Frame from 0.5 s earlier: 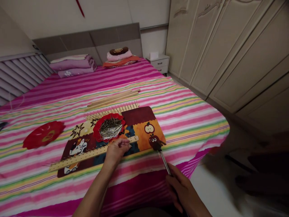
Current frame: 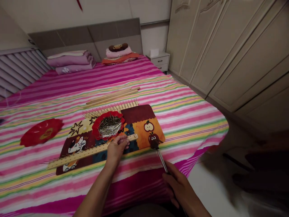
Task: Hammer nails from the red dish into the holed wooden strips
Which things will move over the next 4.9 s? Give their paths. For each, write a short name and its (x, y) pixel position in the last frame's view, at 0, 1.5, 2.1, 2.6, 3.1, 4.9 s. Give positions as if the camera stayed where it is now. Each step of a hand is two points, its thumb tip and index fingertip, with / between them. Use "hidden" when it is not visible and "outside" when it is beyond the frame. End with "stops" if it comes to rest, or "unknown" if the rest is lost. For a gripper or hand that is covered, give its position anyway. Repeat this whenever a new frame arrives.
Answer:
claw hammer with metal shaft: (162, 160) (136, 149) (158, 155) (159, 155) (161, 157) hidden
small metal nail: hidden hidden hidden hidden (110, 127) (125, 139)
left hand: (130, 139)/(128, 138) (129, 139)/(132, 142) (115, 130)/(116, 130) (118, 130)/(117, 131) (110, 128)/(110, 126) (125, 141)/(127, 142)
right hand: (163, 172)/(159, 159) (139, 159)/(133, 154) (158, 166)/(160, 156) (160, 166)/(159, 156) (163, 169)/(160, 159) unknown

